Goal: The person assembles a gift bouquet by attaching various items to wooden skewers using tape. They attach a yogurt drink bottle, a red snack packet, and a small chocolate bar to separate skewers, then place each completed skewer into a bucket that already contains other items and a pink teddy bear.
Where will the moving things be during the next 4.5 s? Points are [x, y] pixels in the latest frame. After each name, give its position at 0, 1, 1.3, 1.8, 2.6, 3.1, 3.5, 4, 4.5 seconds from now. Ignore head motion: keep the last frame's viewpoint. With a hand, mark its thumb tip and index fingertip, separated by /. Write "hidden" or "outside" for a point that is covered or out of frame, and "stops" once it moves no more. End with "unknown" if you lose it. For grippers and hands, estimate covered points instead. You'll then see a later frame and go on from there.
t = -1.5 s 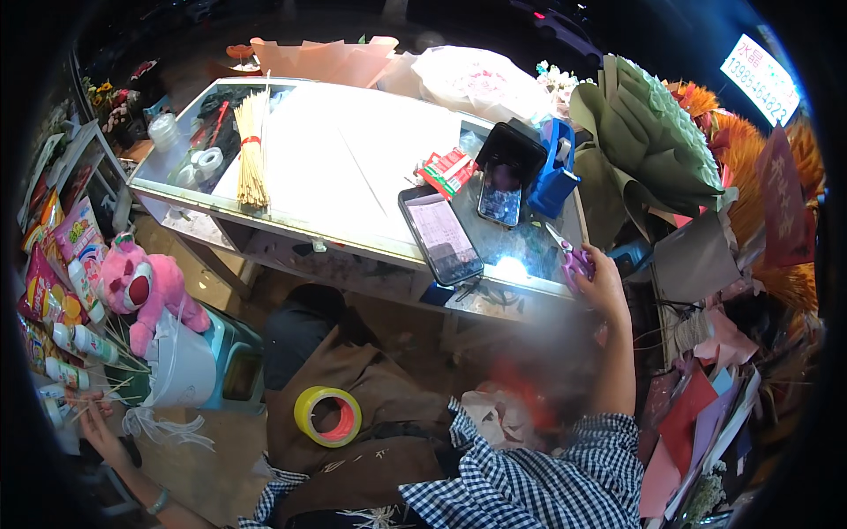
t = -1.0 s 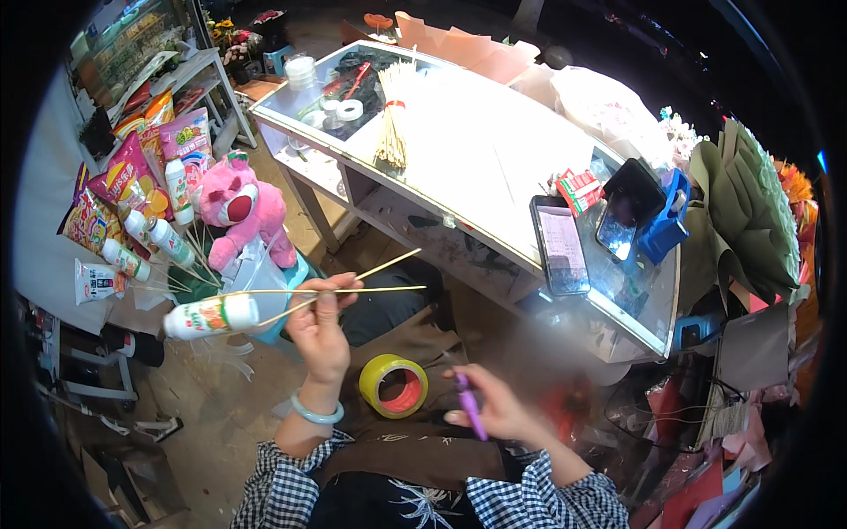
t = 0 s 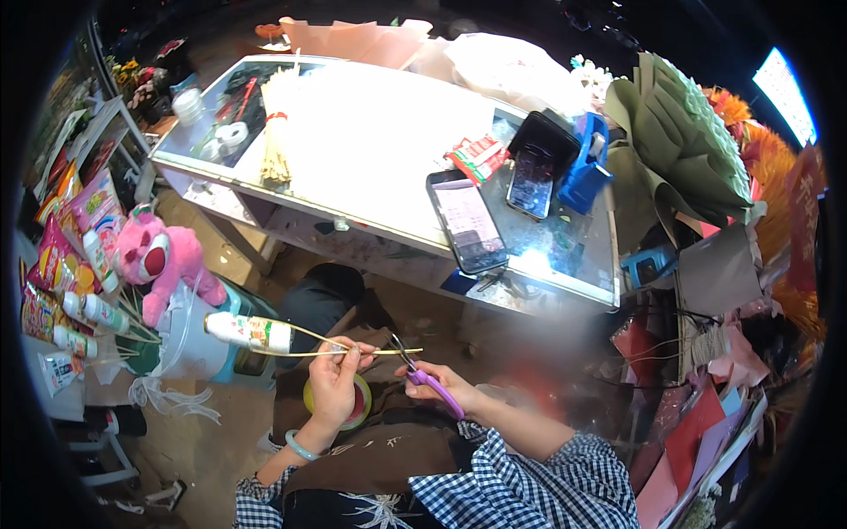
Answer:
white yogurt drink bottle on skewers: [250, 332] [318, 300] [353, 318] [379, 306] [371, 161] [431, 138] [446, 135] [458, 133] [457, 138]
purple-handled scissors: [423, 378] [564, 287] [600, 257] stops
left hand: [356, 348]/[356, 344] [359, 387]/[363, 385] [372, 408]/[380, 405] [372, 402]/[383, 404] [367, 307]/[385, 300] [400, 283]/[422, 262] [392, 279]/[420, 261] [387, 293]/[389, 246] [373, 302]/[393, 321]
right hand: [406, 390]/[396, 375] [579, 347]/[590, 308] [599, 284]/[601, 254] [616, 161]/[613, 159] [594, 196]/[594, 197] [473, 287]/[468, 283] [403, 287]/[409, 290] [402, 305]/[386, 286] [391, 304]/[396, 295]

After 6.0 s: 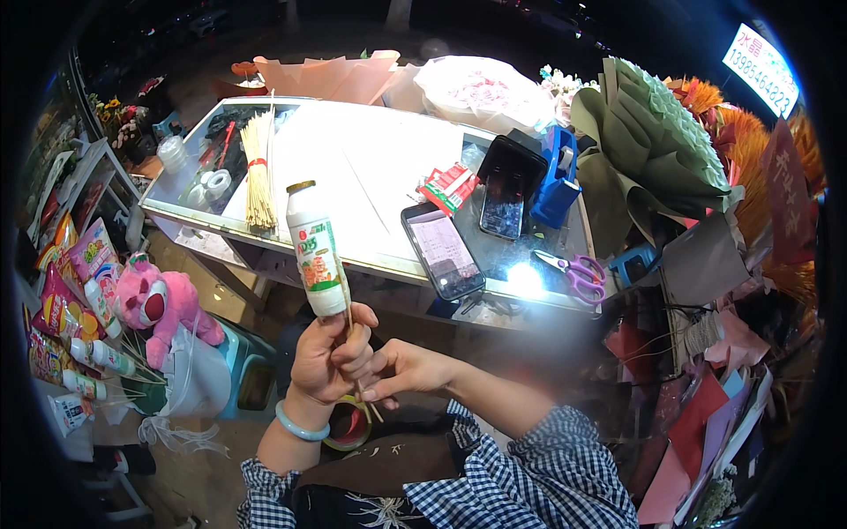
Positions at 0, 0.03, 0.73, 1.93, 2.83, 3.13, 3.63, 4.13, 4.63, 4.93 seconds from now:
white yogurt drink bottle on skewers: [318, 250] [318, 249] [331, 250] [278, 244] [268, 233] [298, 217] [274, 229] [327, 218] [277, 226] [291, 227]
left hand: [333, 304]/[366, 312] [333, 304]/[367, 311] [348, 315]/[375, 327] [308, 296]/[344, 333] [305, 298]/[335, 320] [322, 289]/[332, 279] [305, 296]/[341, 313] [343, 302]/[338, 282] [302, 298]/[333, 312] [341, 324]/[356, 328]
right hand: [366, 391]/[366, 394] [363, 391]/[364, 393] [364, 387]/[366, 390] [362, 386]/[362, 389] [358, 384]/[357, 389] [349, 363]/[349, 357] [356, 388]/[360, 390] [348, 372]/[343, 360] [355, 392]/[343, 404] [360, 390]/[360, 411]

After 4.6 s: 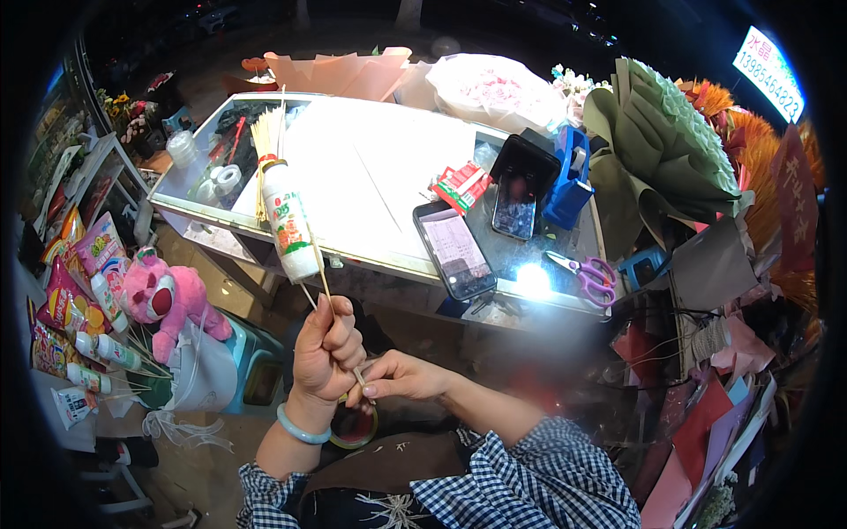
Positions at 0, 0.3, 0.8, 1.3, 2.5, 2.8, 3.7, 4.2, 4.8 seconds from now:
white yogurt drink bottle on skewers: [288, 222] [303, 223] [263, 272] [213, 337] [104, 409] [120, 401] [120, 407] [129, 413] [134, 410]
left hand: [313, 296]/[344, 310] [352, 323]/[367, 327] [361, 346]/[369, 346] [318, 361]/[321, 356] [158, 398]/[159, 396] [174, 394]/[173, 392] [154, 401]/[152, 395] [161, 402]/[161, 401] [167, 399]/[166, 398]
right hand: [364, 391]/[351, 403] [368, 389]/[368, 410] [383, 368]/[378, 383] [376, 370]/[362, 351] [388, 349]/[383, 345] [388, 351]/[383, 347] [378, 365]/[371, 360] [371, 369]/[365, 364] [357, 385]/[347, 374]

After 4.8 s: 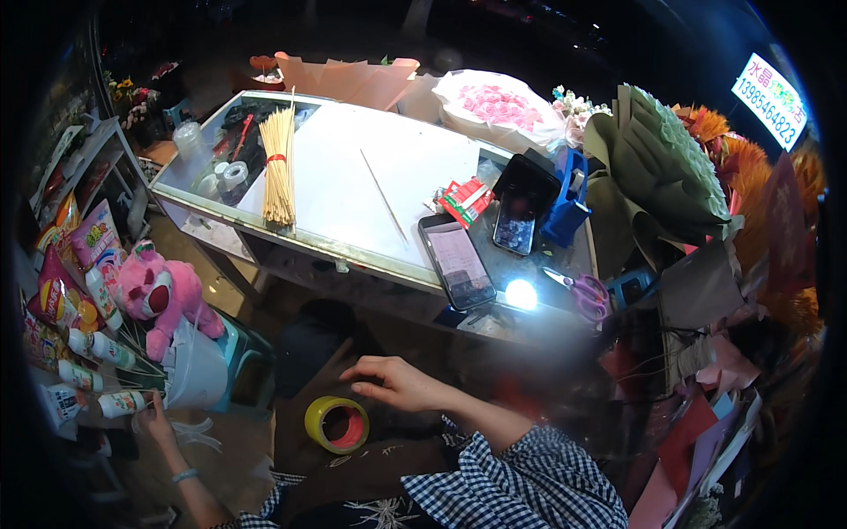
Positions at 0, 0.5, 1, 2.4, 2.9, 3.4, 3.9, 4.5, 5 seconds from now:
single wooden skewer: [384, 194] [382, 185] [381, 175] [294, 309] [344, 267] [341, 287] [339, 309] [338, 340] [299, 264]
red snack packet: [464, 202] [464, 202] [464, 202] hidden [460, 168] [395, 261] [395, 271] [381, 248] [357, 232]
left hand: [155, 394]/[154, 393] [161, 399]/[157, 397] [162, 407]/[156, 406] [282, 249]/[293, 227] [338, 275]/[349, 255] [376, 292]/[387, 274] [352, 274]/[374, 278] [345, 270]/[365, 264] [350, 239]/[353, 227]
right hand: [357, 389]/[347, 378] [395, 222]/[406, 223] [393, 201]/[405, 183] [437, 203]/[449, 199] [502, 169]/[497, 159] [442, 226]/[430, 225] [437, 255]/[422, 264] [417, 267]/[409, 245] [562, 220]/[562, 210]

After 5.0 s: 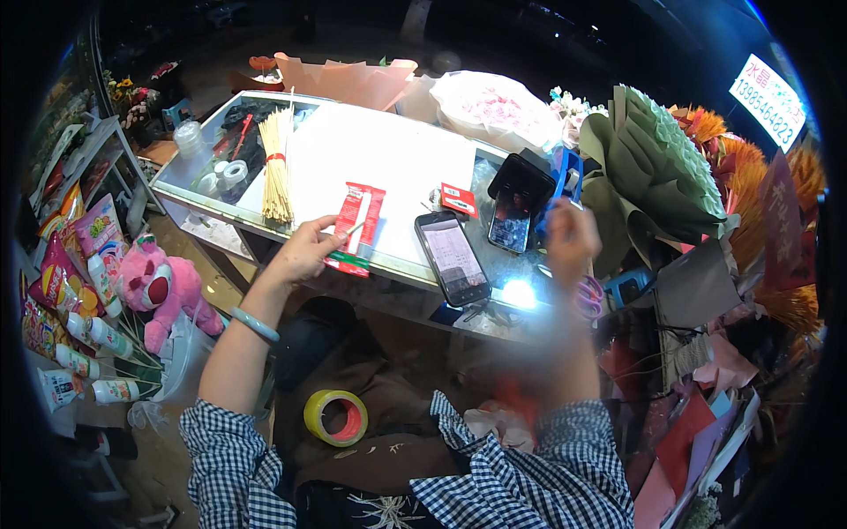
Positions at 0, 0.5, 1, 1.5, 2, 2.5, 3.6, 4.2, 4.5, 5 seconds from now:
single wooden skewer: [298, 261] [261, 265] [302, 290] [326, 312] [329, 328] [308, 328] [302, 283] stops
red snack packet: [355, 229] [341, 220] [341, 220] [341, 220] [341, 220] [341, 220] [332, 229] [333, 226] stops
left hand: [347, 235]/[351, 224] [321, 220]/[322, 213] [361, 262]/[375, 240] [398, 287]/[405, 272] [392, 293]/[395, 277] [358, 288]/[361, 277] [316, 239]/[324, 248] [318, 252]/[325, 264] [317, 252]/[324, 264] [314, 251]/[322, 257]
right hand: [556, 217]/[557, 208] [585, 188]/[584, 189] [591, 204]/[594, 201] [571, 234]/[571, 237] [413, 281]/[418, 291] [380, 280]/[376, 259] [336, 207]/[335, 213] [337, 217]/[345, 217] [343, 223]/[355, 222] [345, 219]/[353, 214]

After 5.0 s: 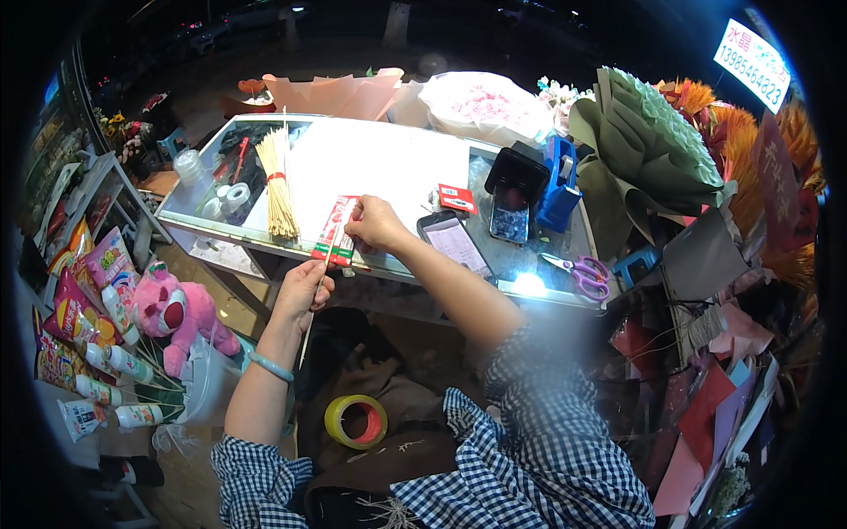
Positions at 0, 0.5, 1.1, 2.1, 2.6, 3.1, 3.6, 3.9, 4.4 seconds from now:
single wooden skewer: [318, 294] [321, 311] [324, 315] [338, 312] [354, 307] [354, 304] [354, 328] [364, 318] [387, 311]
red snack packet: [339, 231] [341, 254] [324, 257] [331, 253] [337, 253] [340, 256] [340, 276] [345, 269] [359, 262]
left hand: [322, 262]/[331, 267] [318, 283]/[329, 281] [319, 270]/[332, 260] [329, 270]/[334, 249] [345, 272]/[355, 252] [343, 270]/[355, 254] [337, 276]/[347, 263] [341, 270]/[350, 256] [359, 265]/[363, 246]
right hand: [349, 229]/[356, 223] [344, 252]/[351, 244] [343, 270]/[340, 258] [354, 259]/[357, 212] [354, 272]/[353, 263] [593, 181]/[588, 189] [580, 190]/[579, 184] [566, 222]/[566, 225] [466, 302]/[458, 297]

